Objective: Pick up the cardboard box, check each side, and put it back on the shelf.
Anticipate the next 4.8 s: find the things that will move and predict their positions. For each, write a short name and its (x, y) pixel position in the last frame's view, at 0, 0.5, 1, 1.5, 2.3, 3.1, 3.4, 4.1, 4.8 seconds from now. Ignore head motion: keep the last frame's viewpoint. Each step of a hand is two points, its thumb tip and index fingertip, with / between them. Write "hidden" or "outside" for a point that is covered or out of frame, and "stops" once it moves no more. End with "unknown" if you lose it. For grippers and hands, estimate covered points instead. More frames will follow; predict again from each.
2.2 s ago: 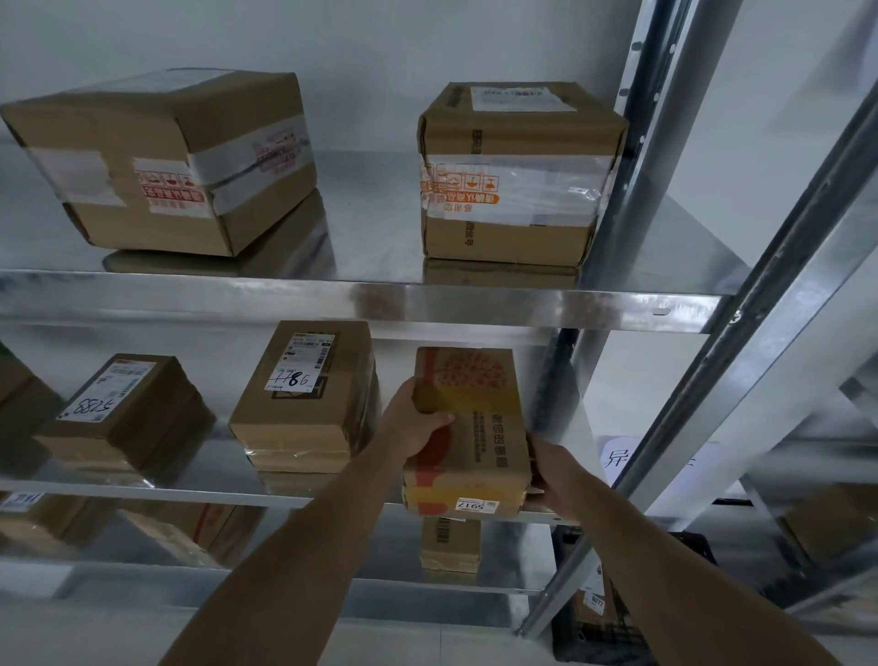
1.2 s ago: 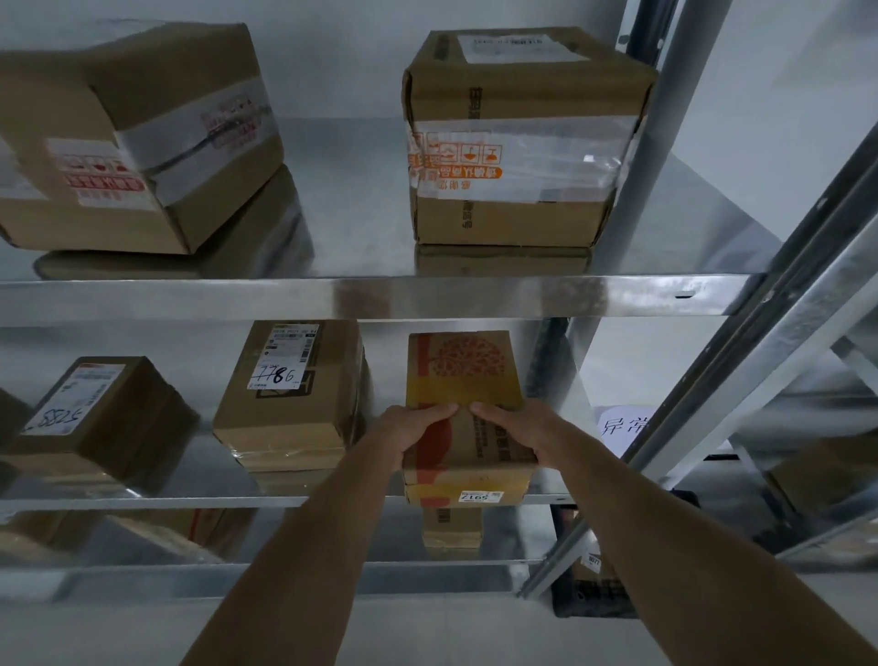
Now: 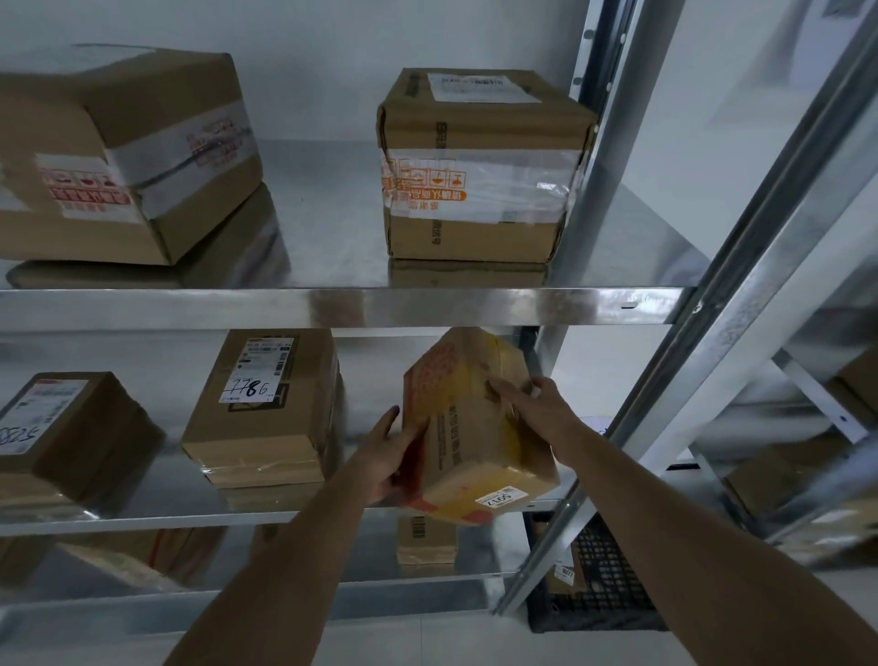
cardboard box with red and yellow print, labeled 5917: (475, 427) (466, 437) (464, 439) (462, 439) (462, 431) (456, 443) (456, 443) (454, 442) (465, 436)
left hand: (431, 416)/(413, 412) (458, 397)/(442, 419) (459, 411)/(436, 421) (457, 407)/(434, 418) (406, 409)/(390, 405) (455, 420)/(437, 421) (451, 427)/(435, 421) (447, 418)/(430, 420) (428, 391)/(443, 417)
right hand: (491, 375)/(511, 382) (461, 392)/(481, 405) (462, 399)/(485, 412) (460, 393)/(482, 409) (482, 395)/(491, 417) (461, 416)/(468, 429) (464, 416)/(469, 429) (482, 396)/(462, 428) (477, 391)/(492, 407)

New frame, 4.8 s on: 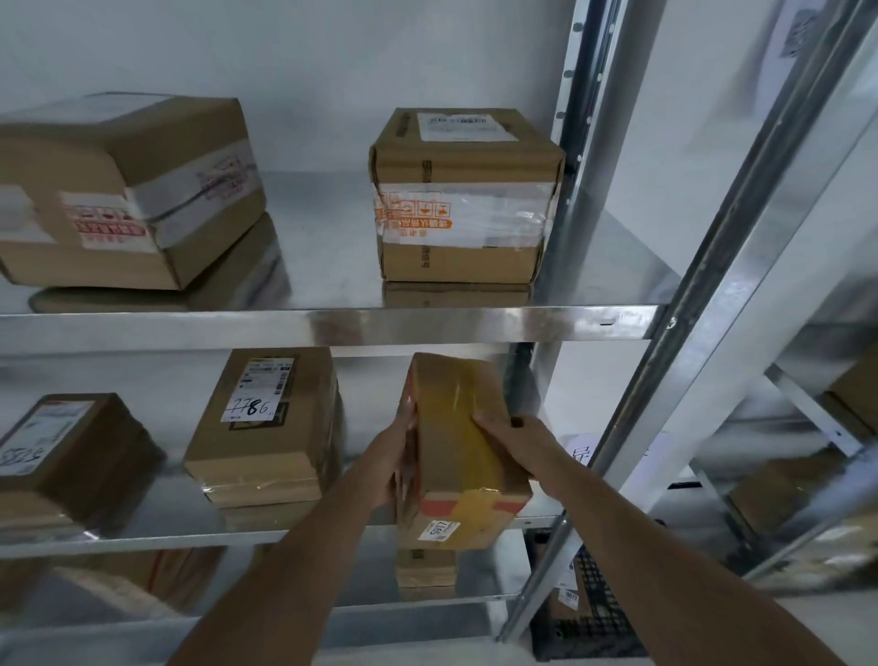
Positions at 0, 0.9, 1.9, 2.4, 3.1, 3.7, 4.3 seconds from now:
cardboard box with red and yellow print, labeled 5917: (460, 452) (456, 459) (454, 439) (455, 432) (457, 449) stops
left hand: (423, 408)/(438, 434) (459, 421)/(428, 429) (445, 374)/(429, 399) (433, 384)/(420, 405) (456, 398)/(432, 413) (453, 402)/(435, 423) (452, 407)/(434, 422)
right hand: (471, 407)/(486, 423) (462, 415)/(481, 425) (490, 386)/(482, 411) (473, 383)/(488, 395) (454, 395)/(472, 412) (462, 401)/(474, 416) (461, 403)/(475, 415)

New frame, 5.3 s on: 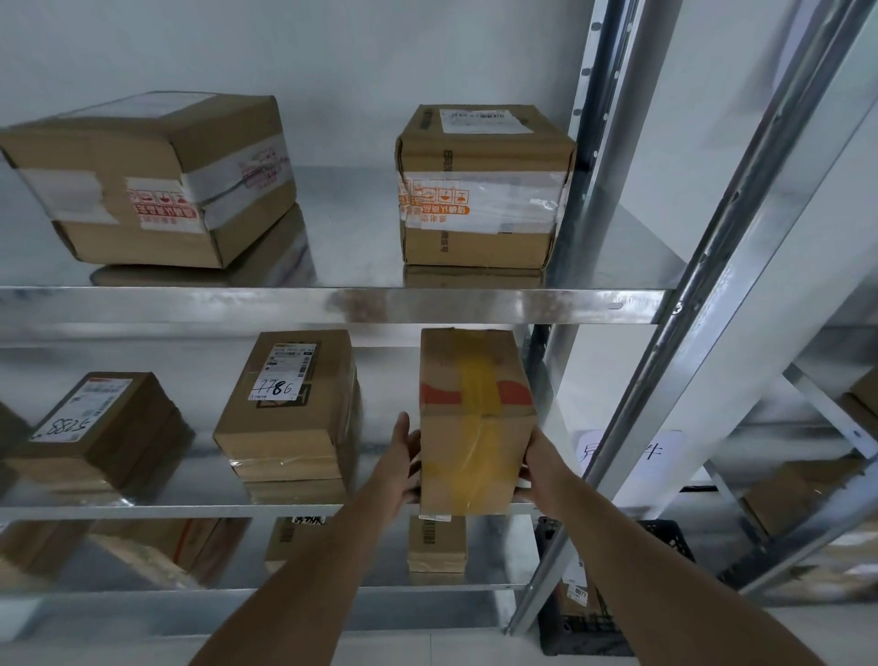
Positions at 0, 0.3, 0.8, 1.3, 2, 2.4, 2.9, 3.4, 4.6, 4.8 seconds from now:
cardboard box with red and yellow print, labeled 5917: (475, 419) (462, 392) (467, 395) (471, 434) (468, 431) (467, 432) (470, 429) (470, 417) (477, 411) (480, 405)
left hand: (405, 414)/(428, 431) (399, 372)/(419, 384) (446, 350)/(447, 378) (467, 391)/(450, 412) (464, 398)/(448, 411) (467, 392)/(448, 411) (417, 395)/(432, 433) (481, 375)/(450, 359) (445, 402)/(452, 401) (445, 398)/(451, 400)
right hand: (526, 416)/(494, 436) (530, 371)/(501, 402) (484, 347)/(490, 360) (471, 393)/(487, 405) (469, 395)/(482, 401) (467, 391)/(483, 401) (526, 373)/(496, 420) (542, 405)/(497, 402) (517, 403)/(511, 404) (517, 392)/(510, 396)

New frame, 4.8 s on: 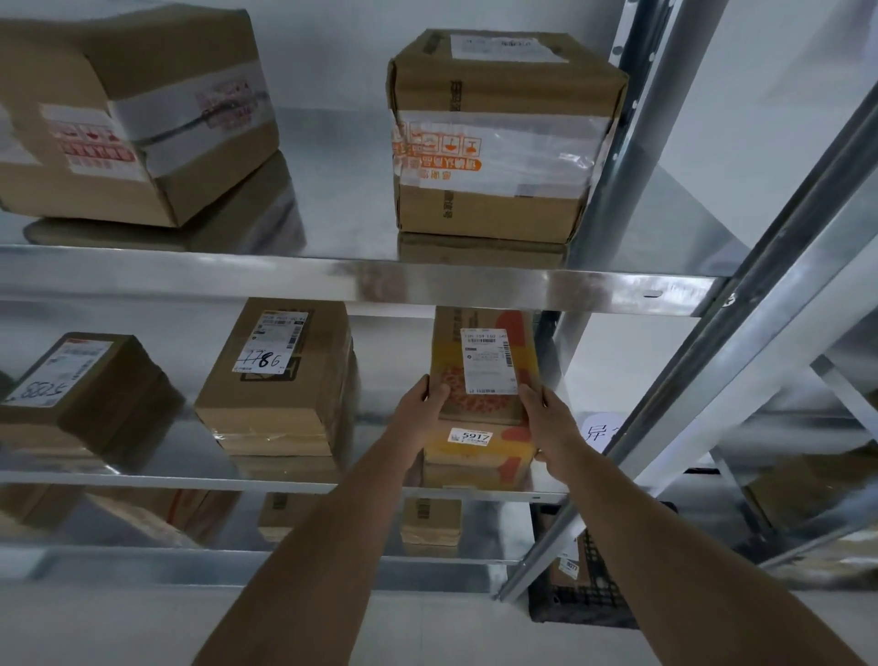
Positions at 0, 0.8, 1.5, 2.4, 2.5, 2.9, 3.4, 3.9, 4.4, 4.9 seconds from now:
brown cardboard box labeled 7786: (277, 375) (277, 375) (281, 378) (255, 395) (251, 397) (248, 409) (249, 403) (247, 424) (252, 431) (238, 427)
left hand: (445, 380)/(451, 381) (343, 339)/(343, 350) (228, 375)/(244, 392) (191, 456)/(197, 415) (187, 460)/(190, 420) (179, 470)/(188, 428) (180, 441)/(201, 423) (173, 396)/(213, 391) (180, 408)/(209, 392) (172, 422)/(200, 392)
right hand: (523, 378)/(515, 381) (456, 342)/(476, 335) (281, 380)/(315, 384) (255, 453)/(300, 436) (253, 453)/(300, 436) (252, 459)/(292, 441) (254, 437)/(301, 418) (248, 428)/(279, 406) (303, 428)/(282, 410) (283, 433)/(286, 396)

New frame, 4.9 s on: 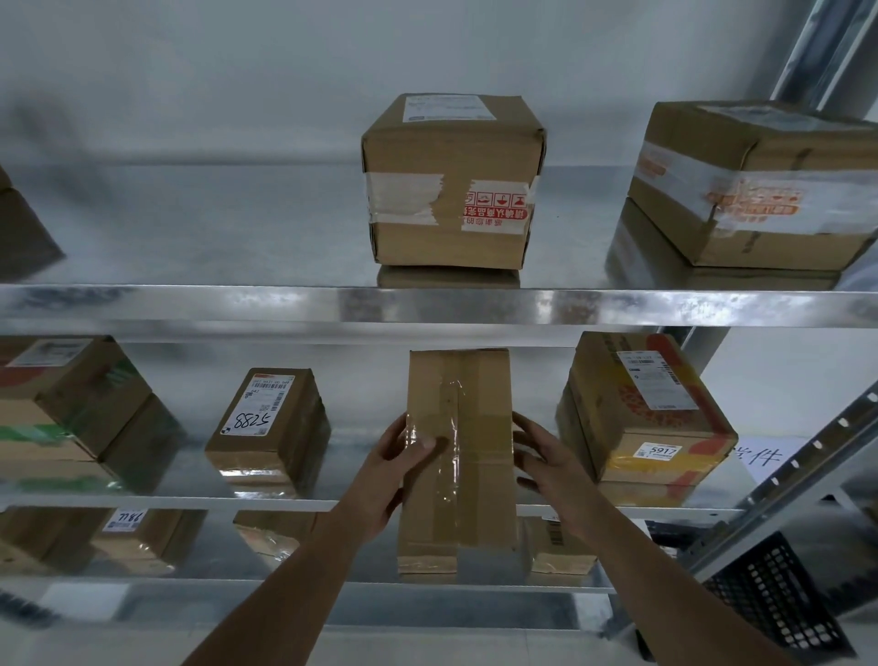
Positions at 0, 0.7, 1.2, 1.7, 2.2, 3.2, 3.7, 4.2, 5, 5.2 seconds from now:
brown cardboard box labeled 7786: (460, 448) (477, 436) (467, 446) (467, 446) (479, 441) (471, 437) (461, 426) (473, 417) stops
left hand: (432, 441)/(424, 416) (409, 427)/(425, 411) (394, 432)/(415, 430) (410, 433)/(417, 427) (449, 428)/(436, 424) (448, 438)/(442, 414) (439, 427)/(440, 417) (400, 387)/(429, 403) (408, 390)/(423, 384) (412, 395)/(425, 379)
right hand: (508, 451)/(503, 417) (539, 418)/(519, 430) (533, 426)/(511, 433) (537, 429)/(518, 435) (517, 435)/(516, 423) (505, 429)/(500, 419) (525, 396)/(502, 403) (532, 389)/(512, 384) (514, 417)/(509, 388) (523, 402)/(507, 383)

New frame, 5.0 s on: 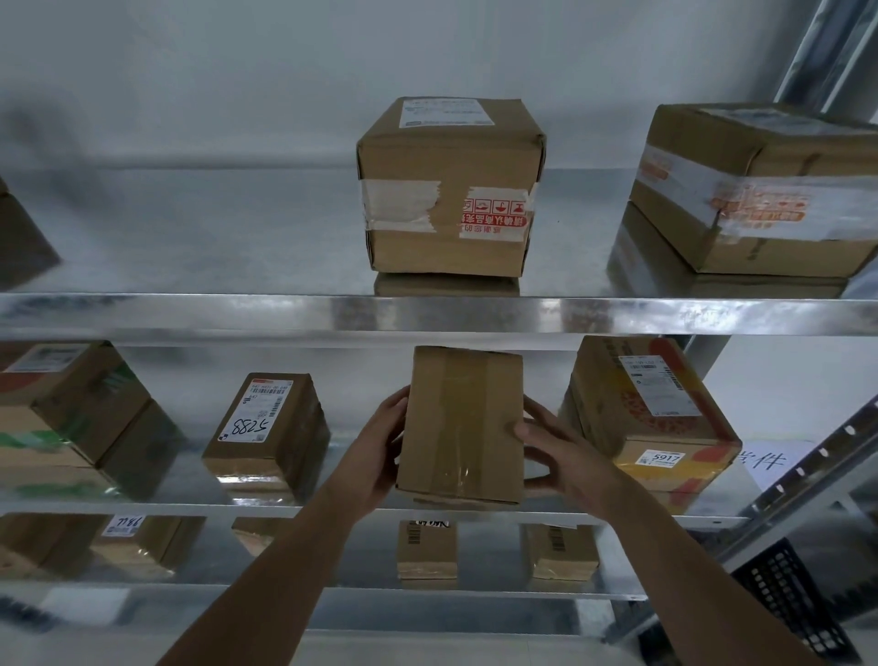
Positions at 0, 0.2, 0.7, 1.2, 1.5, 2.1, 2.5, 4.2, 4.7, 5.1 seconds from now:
brown cardboard box labeled 7786: (462, 426) (468, 428) (467, 434) (466, 429) (466, 405) (465, 413) (462, 426) (468, 430) (474, 428) (479, 444)
left hand: (407, 397)/(422, 391) (411, 403)/(424, 386) (413, 412)/(421, 392) (412, 409)/(428, 418) (425, 433)/(430, 411) (403, 361)/(431, 380) (397, 358)/(436, 390) (409, 399)/(442, 417) (408, 426)/(411, 413) (435, 406)/(443, 453)
right hand: (514, 426)/(509, 395) (523, 410)/(507, 390) (519, 403)/(502, 388) (529, 398)/(500, 403) (512, 416)/(498, 407) (529, 375)/(499, 383) (516, 388)/(491, 390) (518, 380)/(485, 415) (487, 394)/(491, 395) (484, 426)/(499, 392)

